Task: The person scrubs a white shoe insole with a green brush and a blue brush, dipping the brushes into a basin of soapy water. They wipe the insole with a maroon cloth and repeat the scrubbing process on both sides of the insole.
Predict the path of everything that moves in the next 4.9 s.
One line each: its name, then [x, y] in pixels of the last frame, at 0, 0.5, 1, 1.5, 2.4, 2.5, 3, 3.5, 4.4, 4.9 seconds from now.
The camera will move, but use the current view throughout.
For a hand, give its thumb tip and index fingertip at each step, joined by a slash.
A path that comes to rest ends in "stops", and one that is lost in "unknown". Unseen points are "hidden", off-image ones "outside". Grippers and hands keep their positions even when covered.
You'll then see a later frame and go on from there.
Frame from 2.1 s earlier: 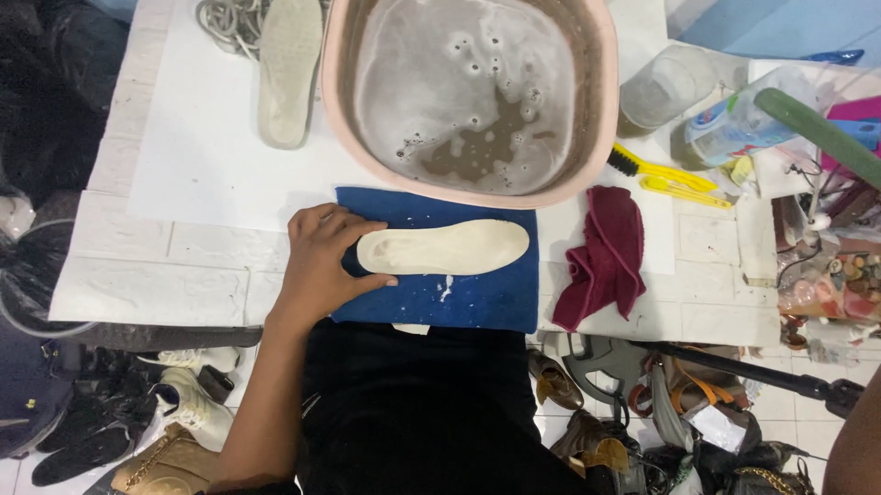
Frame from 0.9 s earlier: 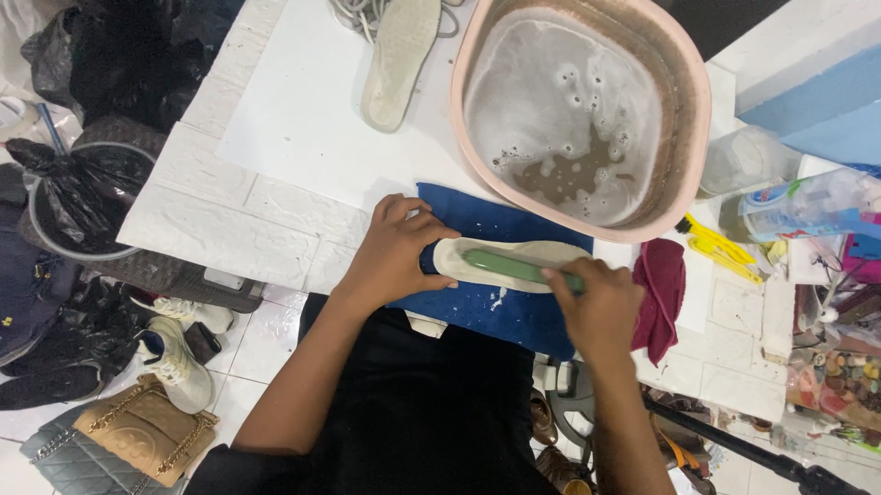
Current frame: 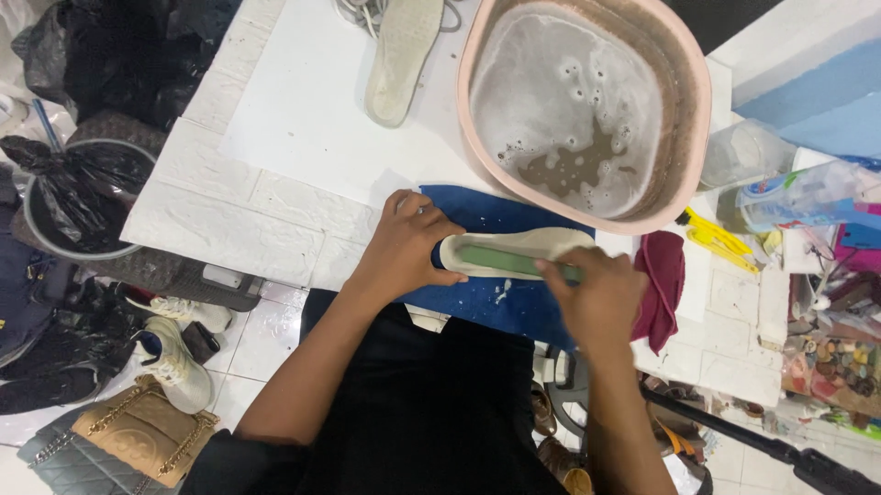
green brush: [537, 267] [558, 264] [550, 267] [538, 262] [560, 260] [525, 261] [531, 274] [546, 275] [543, 266] [580, 314]
right hand: [539, 266]/[560, 267] [565, 260]/[582, 265] [557, 271]/[571, 271] [542, 260]/[557, 264] [570, 257]/[583, 265] [534, 260]/[548, 266] [540, 264]/[558, 273] [559, 266]/[571, 273] [550, 266]/[566, 266] unknown

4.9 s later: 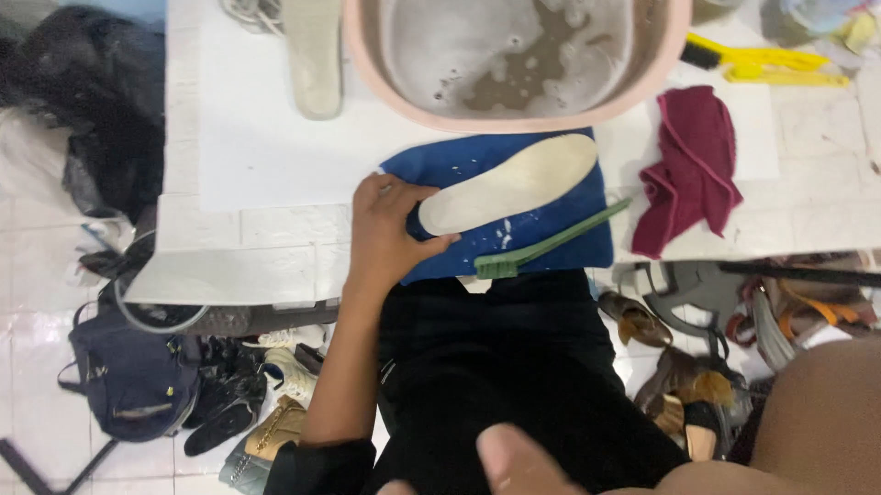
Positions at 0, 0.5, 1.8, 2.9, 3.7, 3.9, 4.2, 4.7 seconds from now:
green brush: [553, 241] [553, 241] [574, 199] [522, 194] [533, 199] [586, 180] [595, 196] [554, 212]

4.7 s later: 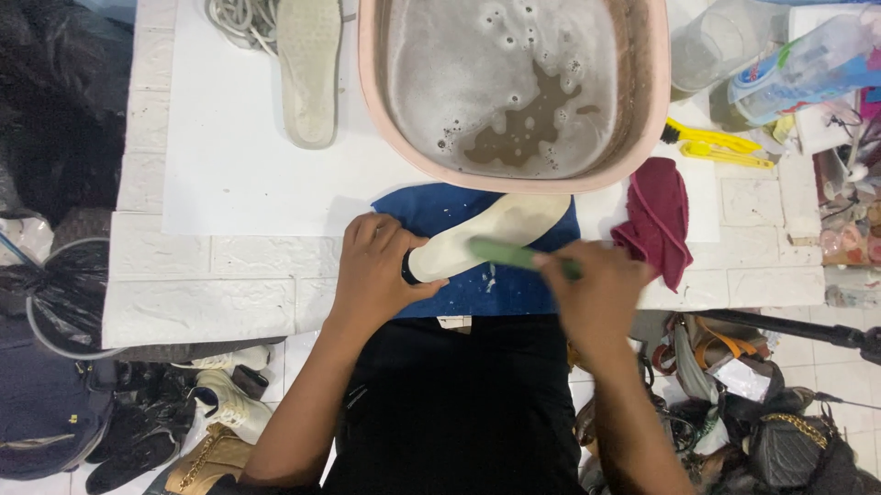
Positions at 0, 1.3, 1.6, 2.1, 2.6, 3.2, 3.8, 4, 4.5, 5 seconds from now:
green brush: [541, 261] [534, 266] [540, 256] [551, 255] [599, 242] [611, 258] [652, 165] [647, 147] [750, 88] outside
left hand: [440, 279]/[422, 242] [441, 281]/[424, 242] [439, 280]/[424, 241] [436, 278]/[422, 239] [438, 275]/[424, 238] [443, 287]/[430, 244] [462, 279]/[447, 231] [462, 279]/[448, 234] [474, 278]/[451, 233] [476, 278]/[454, 231]
right hand: [535, 263]/[554, 264] [528, 266]/[549, 269] [526, 248]/[554, 255] [539, 252]/[568, 254] [588, 237]/[614, 248] [623, 249]/[620, 269] [660, 179]/[666, 160] [647, 162]/[648, 148] [772, 108]/[768, 98] [880, 74]/outside

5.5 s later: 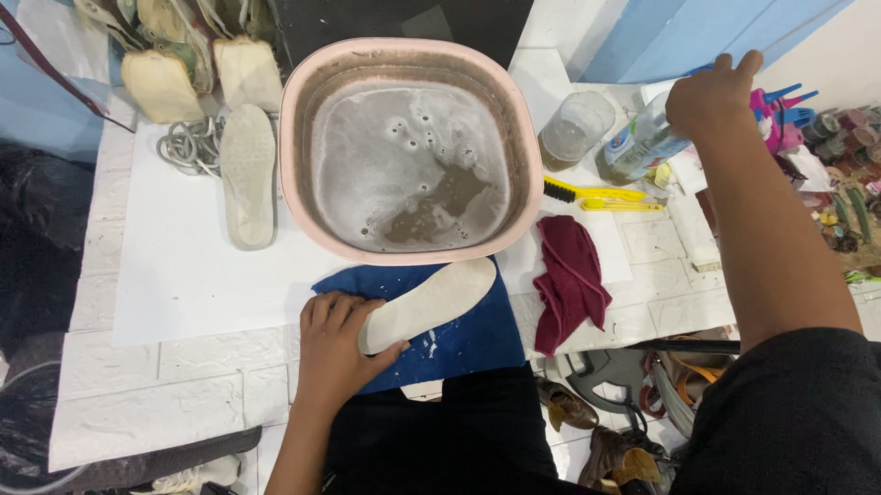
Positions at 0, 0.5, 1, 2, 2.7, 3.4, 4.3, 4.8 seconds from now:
green brush: [723, 124] [740, 118] [769, 128] [519, 298] [484, 317] [487, 310] [491, 322] [499, 333]
left hand: [407, 343]/[382, 302] [406, 346]/[381, 306] [404, 346]/[376, 309] [400, 356]/[382, 320] [399, 358]/[380, 322] stops
right hand: [686, 117]/[694, 122] [764, 110]/[774, 139] [783, 136]/[781, 153] [505, 304]/[515, 297] [480, 313]/[494, 314] [484, 307]/[502, 310] [489, 320]/[507, 324] [489, 330]/[507, 341]

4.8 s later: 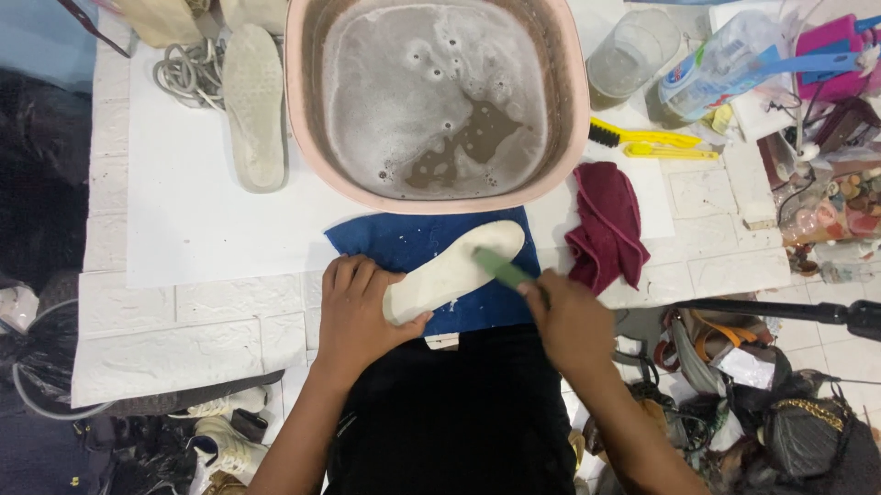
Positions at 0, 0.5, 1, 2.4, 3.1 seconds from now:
green brush: [529, 286] [558, 251] [523, 267] [530, 261] [535, 251]
right hand: [519, 284]/[537, 294] [542, 264]/[558, 272] [524, 268]/[542, 274] [501, 256]/[518, 256] [517, 239]/[541, 243]

